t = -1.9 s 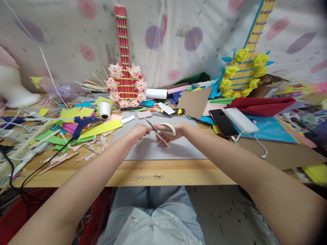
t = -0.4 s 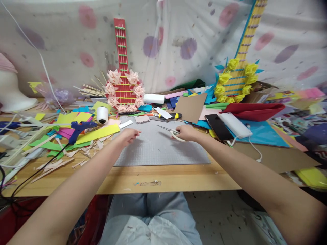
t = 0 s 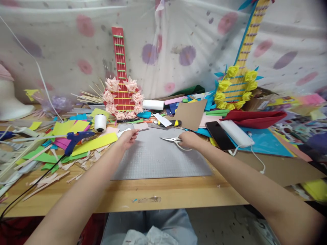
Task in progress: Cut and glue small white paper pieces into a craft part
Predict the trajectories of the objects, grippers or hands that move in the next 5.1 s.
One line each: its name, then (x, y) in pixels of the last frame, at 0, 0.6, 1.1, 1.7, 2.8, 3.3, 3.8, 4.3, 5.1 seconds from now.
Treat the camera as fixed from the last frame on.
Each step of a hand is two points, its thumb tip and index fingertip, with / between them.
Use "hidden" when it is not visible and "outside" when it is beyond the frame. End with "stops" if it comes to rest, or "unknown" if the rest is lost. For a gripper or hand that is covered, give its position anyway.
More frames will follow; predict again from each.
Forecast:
wide white paper strip: (163, 120) (163, 120) (162, 119) (157, 122) (161, 125) stops
short thin wire piece: (138, 132) (131, 126) (122, 124) (123, 124) (131, 129) hidden hidden hidden (144, 126)
thin wire piece: hidden (134, 152) (134, 152) (134, 152) (138, 150) (145, 142) (148, 141) (147, 140) hidden
left hand: (139, 131)/(138, 130) (132, 127)/(132, 125) (123, 125)/(122, 123) (124, 125)/(124, 123) (130, 129)/(130, 128) (135, 134)/(135, 134) (145, 145)/(147, 147) (141, 141)/(142, 143) (140, 126)/(141, 127)
right hand: (180, 143)/(182, 142) (174, 128)/(175, 131) (164, 116)/(164, 115) (158, 125)/(158, 126) (137, 147)/(139, 149) (153, 146)/(152, 147) (154, 146)/(153, 147) (150, 140)/(149, 140) (181, 101)/(180, 103)

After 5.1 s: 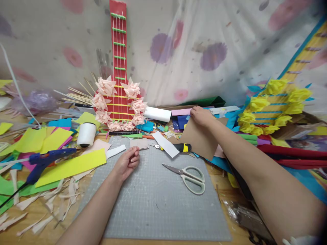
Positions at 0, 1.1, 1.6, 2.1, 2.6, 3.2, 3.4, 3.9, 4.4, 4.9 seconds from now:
short thin wire piece: (143, 149) (143, 149) (141, 148) (142, 149) (131, 148) (130, 167) (137, 172) (138, 180) (141, 178) (142, 178)
thin wire piece: hidden hidden hidden hidden hidden (149, 172) (145, 176) (140, 174) (143, 173) (146, 172)
left hand: (138, 149)/(138, 150) (138, 150)/(138, 150) (135, 148)/(135, 148) (134, 147)/(134, 147) (129, 149)/(129, 148) (129, 165)/(129, 165) (136, 173)/(135, 172) (140, 182)/(140, 180) (141, 179)/(143, 173) (140, 185)/(142, 173)
right hand: (193, 115)/(192, 116) (177, 119)/(177, 119) (192, 113)/(192, 113) (186, 112)/(187, 111) (152, 165)/(151, 164) (148, 170)/(149, 168) (146, 177)/(149, 173) (141, 182)/(138, 178) (141, 182)/(139, 180) (143, 182)/(144, 181)

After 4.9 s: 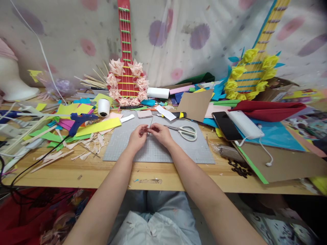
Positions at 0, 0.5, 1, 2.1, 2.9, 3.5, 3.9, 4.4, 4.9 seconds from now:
white-handled scissors: (183, 131) (183, 131) (183, 131) hidden (162, 129) (161, 129) (159, 129) (160, 128) (167, 126)
thin wire piece: (151, 122) (153, 123) (151, 131) (146, 124) (152, 128) (153, 128) (152, 130) (152, 130) hidden
left hand: (148, 134)/(148, 126) (152, 134)/(149, 128) (153, 135)/(150, 133) (148, 132)/(146, 130) (153, 133)/(154, 128) (153, 133)/(155, 128) (152, 135)/(153, 131) (150, 134)/(152, 131) (145, 131)/(148, 128)

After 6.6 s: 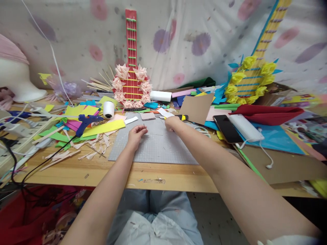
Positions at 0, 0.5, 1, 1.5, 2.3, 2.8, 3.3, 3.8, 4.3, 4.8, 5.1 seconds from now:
thin wire piece: hidden hidden hidden hidden (165, 124) (159, 126) (158, 125) (149, 125) stops

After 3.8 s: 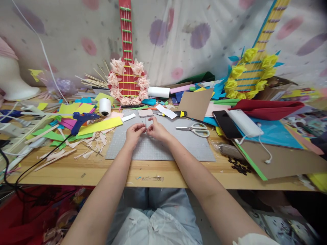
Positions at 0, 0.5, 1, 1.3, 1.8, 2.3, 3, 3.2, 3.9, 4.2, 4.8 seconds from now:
right hand: (148, 132)/(147, 122) (148, 132)/(147, 123) (147, 133)/(145, 125) (148, 132)/(146, 125) (149, 131)/(147, 125) (148, 131)/(147, 126) (148, 133)/(149, 124) (148, 133)/(149, 124) (148, 132)/(149, 125) (155, 131)/(152, 124) (148, 128)/(147, 127)

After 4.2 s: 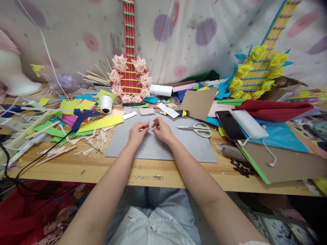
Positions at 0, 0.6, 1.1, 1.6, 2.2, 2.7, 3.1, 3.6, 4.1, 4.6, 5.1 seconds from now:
white-handled scissors: (197, 129) (197, 129) (197, 129) (197, 129) (195, 129) (183, 128) (178, 120) (172, 124) stops
thin wire piece: (149, 122) (151, 120) (152, 125) (151, 123) (148, 121) (146, 119) (149, 120) (156, 123) stops
left hand: (148, 129)/(149, 127) (149, 129)/(151, 127) (151, 131)/(153, 131) (148, 131)/(150, 129) (148, 130)/(148, 127) (148, 126)/(147, 123) (151, 128)/(150, 125) (157, 127)/(156, 125) (159, 130)/(157, 128) stops
right hand: (156, 130)/(153, 122) (149, 127)/(148, 125) (152, 124)/(153, 126) (173, 119)/(174, 118) (200, 131)/(196, 128) (181, 128)/(182, 118) (173, 121)/(174, 124) (167, 122)/(166, 133) (164, 122)/(165, 131) (164, 124)/(165, 130) (163, 121)/(165, 130)

